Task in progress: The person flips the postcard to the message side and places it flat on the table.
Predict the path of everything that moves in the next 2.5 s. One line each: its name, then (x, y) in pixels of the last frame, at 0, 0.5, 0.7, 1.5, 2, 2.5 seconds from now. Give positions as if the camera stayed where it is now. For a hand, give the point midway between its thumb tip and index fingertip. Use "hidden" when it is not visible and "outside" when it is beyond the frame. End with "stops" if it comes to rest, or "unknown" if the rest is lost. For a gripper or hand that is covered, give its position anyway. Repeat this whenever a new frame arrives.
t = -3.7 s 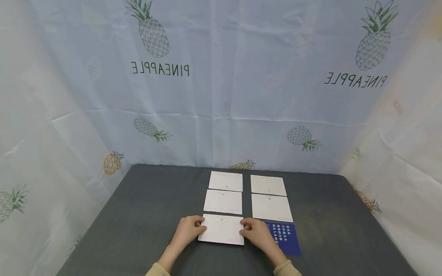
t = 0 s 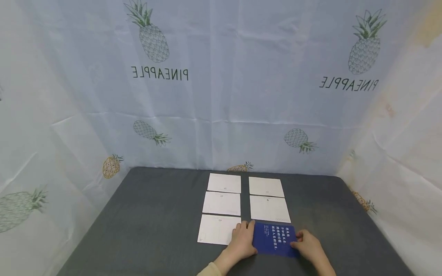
blue postcard with white back: (276, 239) (274, 242) (273, 241) (278, 223) (274, 231) (274, 236)
left hand: (256, 240) (253, 236) (252, 235) (256, 226) (257, 233) (259, 242)
right hand: (296, 244) (298, 245) (296, 245) (304, 222) (296, 237) (295, 241)

